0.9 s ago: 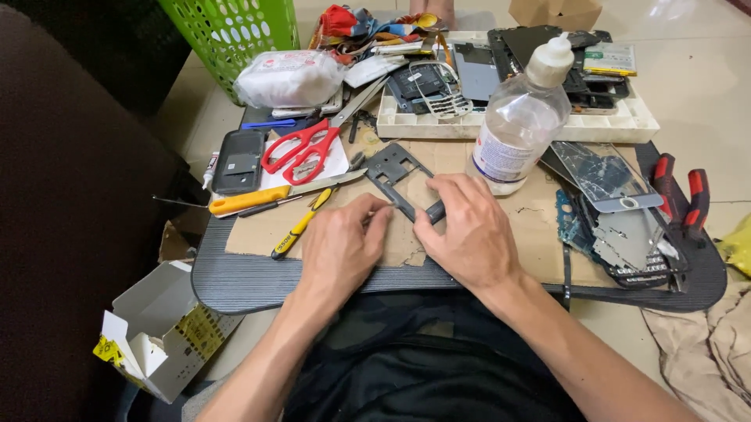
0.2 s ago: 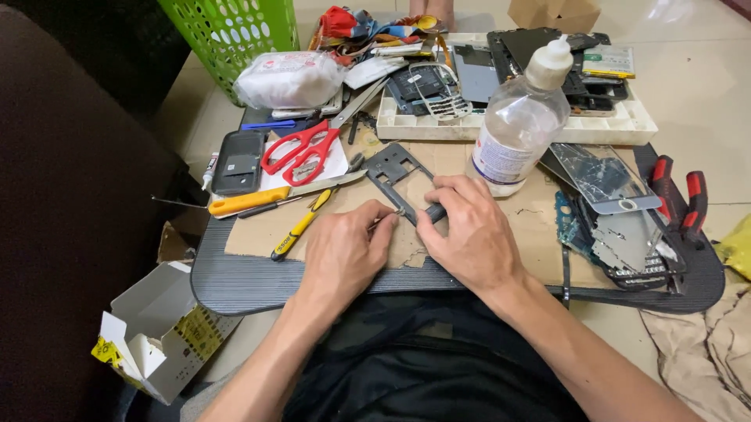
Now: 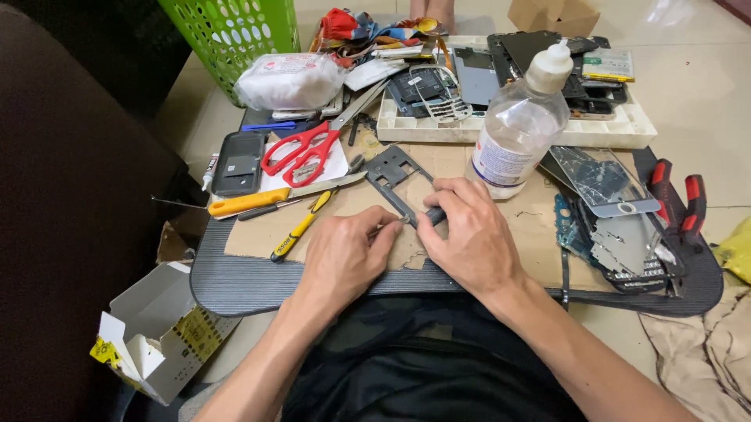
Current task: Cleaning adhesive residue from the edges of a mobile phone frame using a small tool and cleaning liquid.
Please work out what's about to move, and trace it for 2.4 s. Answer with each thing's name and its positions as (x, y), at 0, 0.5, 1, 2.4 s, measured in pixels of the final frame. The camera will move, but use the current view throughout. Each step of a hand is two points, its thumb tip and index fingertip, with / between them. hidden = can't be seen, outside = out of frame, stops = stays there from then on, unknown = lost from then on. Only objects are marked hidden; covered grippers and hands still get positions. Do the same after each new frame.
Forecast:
left hand: (393, 228)/(394, 229) (394, 228)/(398, 227) (398, 232)/(401, 229) (404, 237)/(409, 235)

